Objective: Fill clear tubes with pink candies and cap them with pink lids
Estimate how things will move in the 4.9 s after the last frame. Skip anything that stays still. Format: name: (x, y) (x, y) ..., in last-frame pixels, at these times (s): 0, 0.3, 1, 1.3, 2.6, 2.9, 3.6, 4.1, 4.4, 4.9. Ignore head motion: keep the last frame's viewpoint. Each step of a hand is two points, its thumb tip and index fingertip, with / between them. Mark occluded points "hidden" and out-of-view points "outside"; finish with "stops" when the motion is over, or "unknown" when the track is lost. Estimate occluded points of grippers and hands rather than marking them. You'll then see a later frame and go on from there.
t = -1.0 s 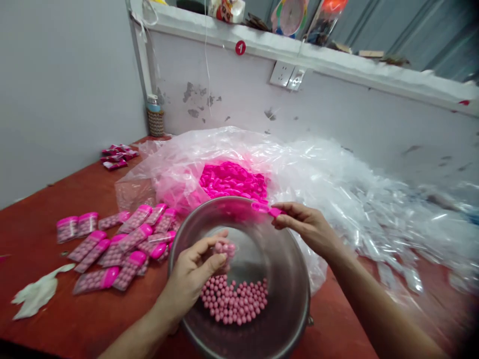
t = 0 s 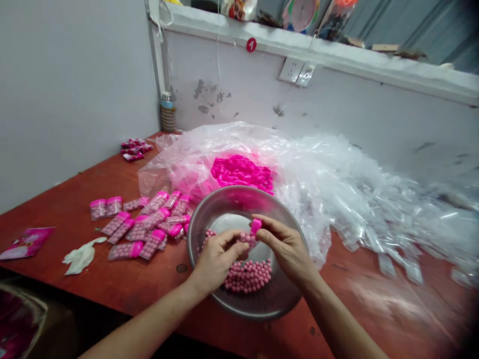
clear plastic candy tube: (246, 240) (244, 242) (243, 254) (243, 255) hidden hidden hidden hidden hidden hidden
pink plastic lid: (255, 227) (261, 237) (252, 253) (248, 253) hidden hidden hidden hidden hidden hidden
clear plastic candy tube: hidden hidden hidden hidden hidden hidden (384, 262) (297, 278) (239, 244) (235, 240)
clear plastic candy tube: hidden hidden hidden hidden hidden hidden hidden (285, 290) (231, 245) (241, 201)
left hand: (251, 243)/(254, 241) (245, 243)/(251, 241) (245, 256)/(253, 259) (244, 257)/(252, 263) unknown
right hand: (257, 230)/(252, 218) (264, 236)/(253, 219) (264, 263)/(246, 242) (259, 265)/(240, 243) (298, 235)/(280, 223) (384, 253)/(382, 248) (382, 261)/(367, 252) (312, 276)/(291, 253) (250, 243)/(243, 231) (221, 251)/(215, 251)

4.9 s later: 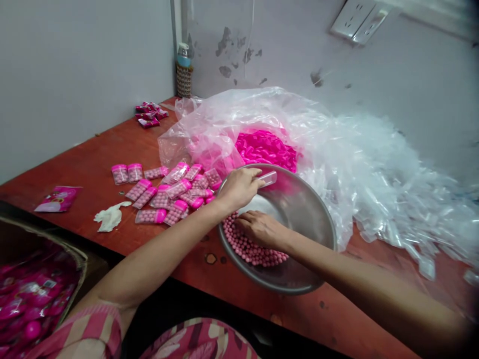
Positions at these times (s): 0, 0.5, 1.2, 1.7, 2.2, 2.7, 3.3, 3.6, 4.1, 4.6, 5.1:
clear plastic candy tube: (268, 220) (265, 215) (278, 229) (267, 216) (268, 213) (277, 220) (276, 227) (275, 227) (291, 236) (288, 239) (281, 230)
pink plastic lid: hidden hidden hidden hidden hidden (294, 211) (289, 226) (286, 226) (304, 236) (298, 240) (292, 226)
clear plastic candy tube: (265, 181) (267, 195) (270, 217) (270, 217) (270, 217) (270, 217) (270, 217) (270, 217) (270, 217) (270, 217) hidden
left hand: (264, 181)/(266, 181) (265, 221)/(273, 205) (284, 232)/(284, 240) (273, 212)/(271, 210) (272, 210)/(272, 208) (283, 218)/(284, 216) (280, 228)/(288, 219) (282, 226)/(288, 221) (297, 235)/(305, 228) (285, 239)/(296, 232) (284, 226)/(292, 218)
right hand: (243, 227)/(236, 226) (268, 225)/(258, 210) (288, 241)/(285, 239) (301, 161)/(301, 165) (298, 155)/(298, 153) (297, 211)/(288, 208) (292, 235)/(292, 230) (290, 235)/(283, 226) (322, 234)/(303, 221) (310, 243)/(291, 226) (300, 219)/(282, 213)

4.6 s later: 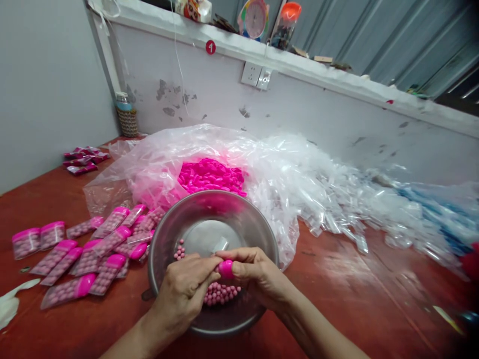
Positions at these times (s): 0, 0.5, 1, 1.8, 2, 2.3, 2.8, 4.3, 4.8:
clear plastic candy tube: (217, 271) (213, 261) (213, 255) hidden hidden hidden hidden hidden hidden
pink plastic lid: (227, 269) (223, 254) (216, 236) hidden hidden hidden hidden hidden hidden
clear plastic candy tube: (221, 244) hidden hidden hidden hidden hidden (178, 267) hidden (222, 257)
steel bowl of pink candies: (213, 262) (213, 262) (213, 262) (223, 258) (223, 257) (222, 257) (220, 258) (216, 262) (216, 262)
left hand: (217, 271)/(229, 258) (216, 256)/(225, 244) (216, 247)/(221, 242) (164, 249)/(163, 231) (166, 255)/(165, 236) (165, 255)/(166, 236) (165, 256)/(164, 232) unknown
right hand: (231, 271)/(219, 255) (225, 245)/(214, 243) (210, 260)/(212, 226) (218, 242)/(215, 236) (214, 248)/(206, 248) (190, 262)/(189, 264) (184, 271)/(181, 256) (216, 260)/(219, 262) (231, 254)/(226, 251)

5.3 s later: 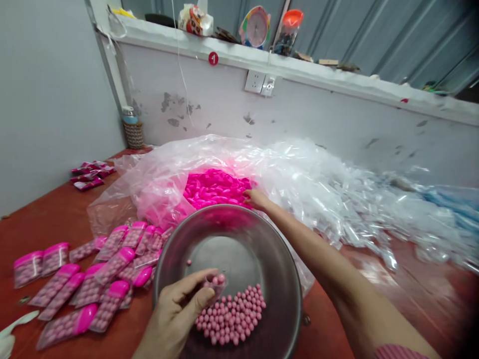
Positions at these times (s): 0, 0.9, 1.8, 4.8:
clear plastic candy tube: (213, 284) (222, 276) (220, 297) (135, 238)
pink plastic lid: hidden (229, 263) (224, 284) hidden
left hand: (211, 287)/(217, 272) (224, 278)/(229, 262) (227, 300)/(235, 292) (160, 245)/(160, 225)
right hand: (241, 197)/(243, 196) (237, 281)/(226, 263) (238, 304)/(226, 283) (335, 253)/(334, 242)

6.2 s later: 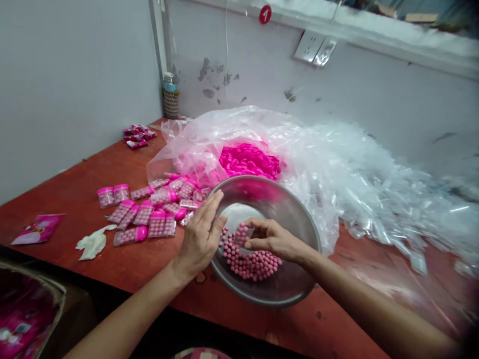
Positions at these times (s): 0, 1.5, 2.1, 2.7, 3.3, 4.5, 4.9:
clear plastic candy tube: (242, 236) (249, 223) (254, 227) (256, 228) (268, 226) (259, 246) (262, 243)
pink plastic lid: hidden hidden hidden hidden (285, 214) (270, 244) (270, 233)
left hand: (225, 216)/(225, 195) (260, 227)/(257, 218) (262, 228)/(259, 223) (260, 229)/(259, 226) (275, 228)/(277, 223) (264, 246)/(271, 242) (263, 235)/(269, 229)
right hand: (245, 246)/(240, 235) (253, 219)/(252, 221) (296, 178)/(291, 180) unknown

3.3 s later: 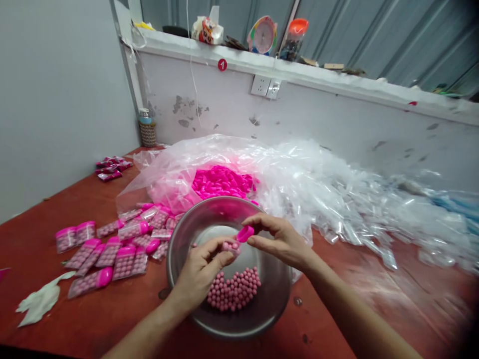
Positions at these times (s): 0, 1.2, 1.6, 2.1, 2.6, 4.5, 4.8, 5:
clear plastic candy tube: (230, 248) (223, 272) (225, 267) (226, 279) (217, 257) hidden hidden hidden
pink plastic lid: (245, 233) (233, 268) (232, 256) (237, 271) (225, 246) hidden hidden hidden
clear plastic candy tube: hidden hidden hidden hidden hidden (342, 250) (316, 227) (235, 261)
left hand: (234, 250)/(239, 244) (227, 270)/(236, 265) (224, 259)/(233, 251) (230, 274)/(240, 271) (214, 249)/(220, 238) (189, 244)/(191, 233) stops
right hand: (250, 239)/(243, 228) (238, 278)/(232, 269) (242, 270)/(235, 252) (238, 260)/(231, 261) (227, 239)/(218, 244) (335, 242)/(338, 246) (312, 236)/(305, 219) (249, 260)/(231, 256)

